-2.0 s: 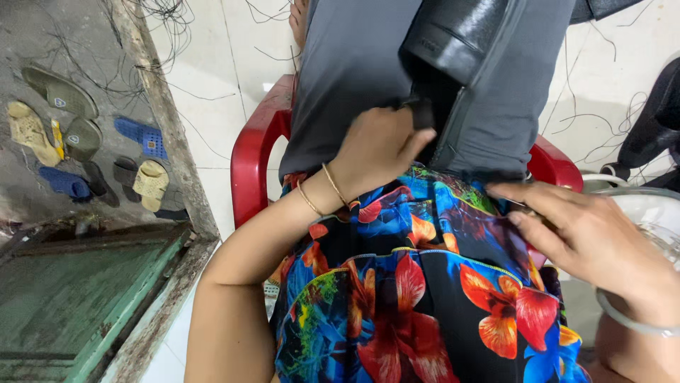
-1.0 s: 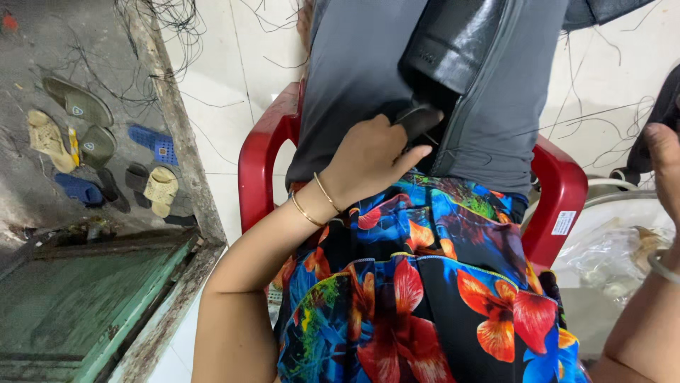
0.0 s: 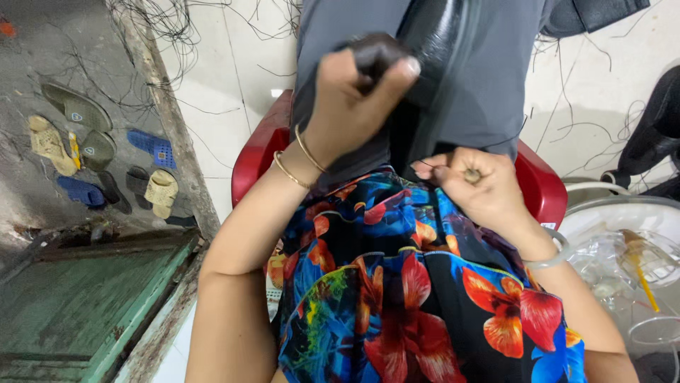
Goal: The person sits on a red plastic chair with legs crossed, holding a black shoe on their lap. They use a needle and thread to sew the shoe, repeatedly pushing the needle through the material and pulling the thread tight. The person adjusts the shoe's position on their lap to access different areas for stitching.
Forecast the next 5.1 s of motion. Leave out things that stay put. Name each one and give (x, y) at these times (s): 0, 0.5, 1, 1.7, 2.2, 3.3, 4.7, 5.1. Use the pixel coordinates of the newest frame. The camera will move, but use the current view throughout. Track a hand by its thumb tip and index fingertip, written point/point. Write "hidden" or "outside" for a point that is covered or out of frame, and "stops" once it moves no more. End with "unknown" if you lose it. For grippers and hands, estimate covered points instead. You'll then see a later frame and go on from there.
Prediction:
black leather slide shoe: (433, 72) (433, 72) (433, 72) (438, 81) (431, 87) (433, 89) (444, 79) (444, 79)
wooden-handled sewing awl: (472, 174) (531, 156) (464, 166) (457, 162) (453, 158) (503, 217) (551, 159) (535, 180)
black sewing thread: hidden hidden (316, 92) (330, 91) (309, 86) hidden hidden hidden
left hand: (414, 68)/(398, 93) (417, 166)/(397, 167) (422, 172)/(395, 124) (428, 185)/(404, 137) (411, 165)/(407, 153) (423, 152)/(388, 165) (308, 69)/(335, 77) (350, 67)/(349, 76)
right hand: (436, 169)/(458, 193) (503, 174)/(511, 158) (471, 181)/(449, 145) (463, 166)/(450, 147) (452, 170)/(469, 164) (509, 229)/(495, 211) (518, 153)/(526, 173) (550, 142)/(537, 171)

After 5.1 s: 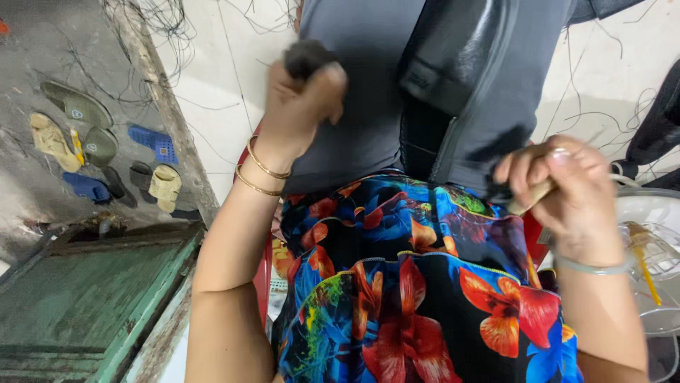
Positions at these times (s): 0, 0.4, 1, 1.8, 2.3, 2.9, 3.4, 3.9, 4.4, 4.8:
wooden-handled sewing awl: (534, 194) (521, 147) (469, 161) (469, 161) (473, 162) (523, 189) (508, 169) (494, 175) (500, 178) (501, 191)
black sewing thread: hidden (418, 149) (429, 150) hidden hidden hidden hidden (437, 152) (434, 146) (450, 177)
left hand: (345, 81)/(344, 90) (322, 119)/(331, 133) (440, 185)/(413, 136) (427, 165)/(433, 168) (427, 159)/(433, 124) (439, 154)/(420, 153) (420, 140)/(403, 156) (403, 130)/(391, 146) (404, 132)/(396, 128) (440, 191)/(406, 191)
right hand: (550, 157)/(537, 183) (517, 165)/(511, 136) (490, 182)/(464, 145) (461, 175)/(486, 165) (464, 172)/(468, 132) (525, 207)/(511, 161) (469, 175)/(485, 151) (465, 178)/(466, 181) (468, 175)/(470, 171) (474, 183)/(458, 182)

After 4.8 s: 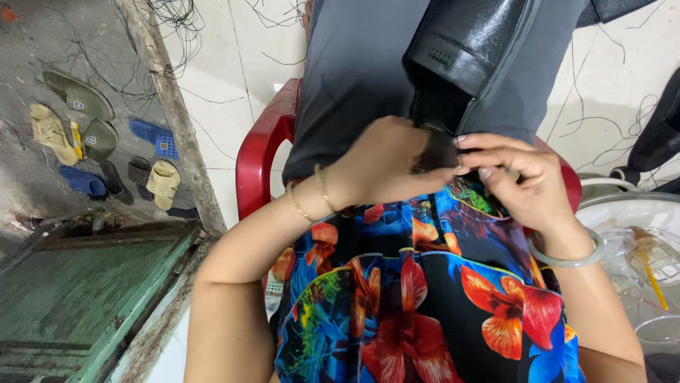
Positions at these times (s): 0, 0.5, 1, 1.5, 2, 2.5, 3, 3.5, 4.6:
wooden-handled sewing awl: (510, 172) (656, 118) (522, 142) (513, 136) (526, 148) (483, 77) (525, 107) (477, 155) (489, 153)
black sewing thread: (459, 157) (478, 137) (469, 131) (461, 134) (467, 148) (361, 113) (422, 143) hidden hidden
left hand: (449, 170)/(414, 171) (429, 136)/(423, 115) (404, 83)/(362, 113) (419, 137)/(421, 138) (435, 178)/(415, 149) (274, 61)/(262, 56) (249, 107)/(242, 119) (443, 178)/(429, 116) (443, 176)/(412, 134)
right hand: (482, 164)/(466, 164) (630, 112)/(660, 62) (488, 127)/(495, 133) (474, 132)/(488, 142) (483, 144)/(492, 154) (439, 95)/outside (497, 133)/(512, 71) (489, 178)/(470, 141) (478, 164)/(466, 144)

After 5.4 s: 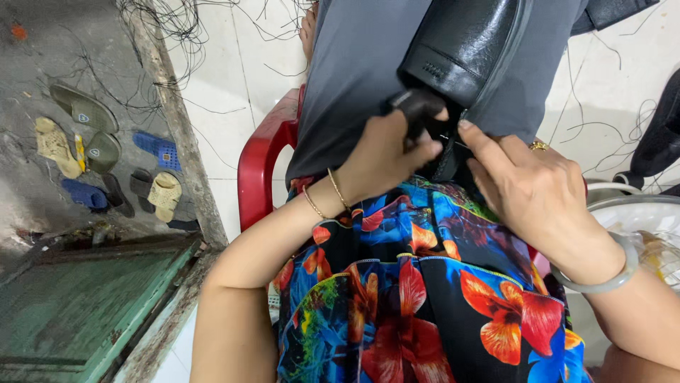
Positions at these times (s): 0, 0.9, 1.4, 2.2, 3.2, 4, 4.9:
wooden-handled sewing awl: (473, 152) (550, 187) (500, 156) (511, 196) (530, 161) (560, 143) (543, 136)
black sewing thread: hidden (444, 126) (474, 134) (477, 168) (478, 156) (483, 147) (483, 129)
left hand: (434, 146)/(441, 116) (427, 114)/(390, 125) (463, 149)/(432, 131) (472, 205)/(465, 197) (446, 144)/(411, 151) (446, 141)/(413, 149) (422, 140)/(421, 153)
right hand: (475, 160)/(466, 125) (536, 182)/(525, 189) (509, 121)/(504, 139) (508, 173)/(468, 150) (499, 168)/(487, 154) (522, 137)/(528, 144) (507, 126)/(518, 140)

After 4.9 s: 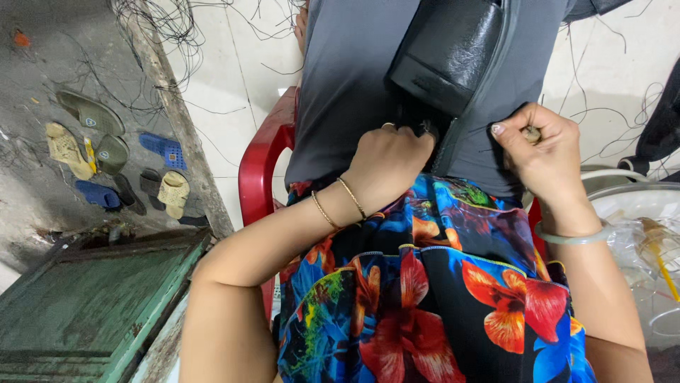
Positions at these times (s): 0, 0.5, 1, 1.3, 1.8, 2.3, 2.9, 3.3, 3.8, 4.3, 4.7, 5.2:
black leather slide shoe: (438, 89) (438, 89) (438, 89) (435, 85) (436, 85) (437, 83) (440, 82) (437, 77) (437, 75) (435, 90) stops
wooden-handled sewing awl: (530, 134) (539, 133) (504, 138) (478, 148) (480, 148) (479, 147) (477, 146) (497, 148) (456, 134) (468, 145) (459, 137) (468, 140)
black sewing thread: (472, 129) (471, 137) (404, 133) (426, 149) hidden hidden hidden hidden hidden hidden (416, 128) (425, 129)
left hand: (413, 142)/(412, 154) (421, 174)/(400, 165) (237, 72)/(232, 78) (452, 176)/(399, 149) (451, 167)/(398, 146) (449, 166)/(398, 150) (450, 168)/(409, 134) (451, 166)/(407, 136) (448, 162)/(424, 115) (430, 165)/(430, 160) (357, 108)/(348, 108) (438, 164)/(441, 166)
right hand: (496, 125)/(506, 139) (502, 125)/(508, 132) (515, 159)/(501, 118) (492, 168)/(470, 134) (495, 164)/(473, 131) (496, 163)/(471, 132) (496, 163)/(469, 130) (497, 159)/(464, 128) (464, 148)/(463, 135) (467, 156)/(476, 139) (469, 148)/(463, 119) (469, 152)/(464, 119)

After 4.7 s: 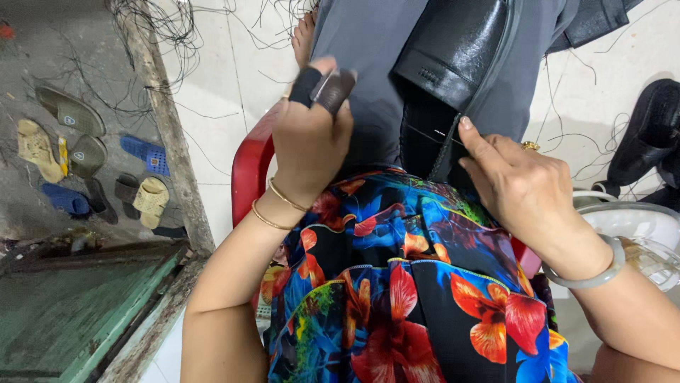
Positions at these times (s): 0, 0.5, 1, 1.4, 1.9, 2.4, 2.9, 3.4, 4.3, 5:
black leather slide shoe: (440, 87) (442, 90) (443, 86) (441, 91) (452, 95) (446, 95) (449, 90) (444, 94) stops
wooden-handled sewing awl: (459, 145) (467, 148) (475, 151) (457, 148) (545, 182) (514, 181) (484, 180) (487, 177) (480, 172) hidden
black sewing thread: (420, 130) (427, 134) (433, 137) (430, 141) (468, 149) (481, 150) (461, 147) (444, 144) (467, 150) (469, 147)
left hand: (362, 106)/(352, 107) (441, 167)/(444, 169) (430, 141)/(427, 144) (422, 148)/(421, 137) (449, 157)/(454, 126) (459, 139)/(441, 130) (468, 128)/(431, 130) (411, 156)/(385, 157) (462, 164)/(440, 166) (428, 149)/(431, 124)
right hand: (468, 157)/(463, 127) (468, 160)/(465, 126) (468, 157)/(477, 118) (466, 157)/(461, 126) (542, 191)/(491, 150) (521, 162)/(512, 154) (498, 134)/(495, 144) (490, 135)/(496, 148) (467, 149)/(465, 141) (602, 114)/(594, 102)

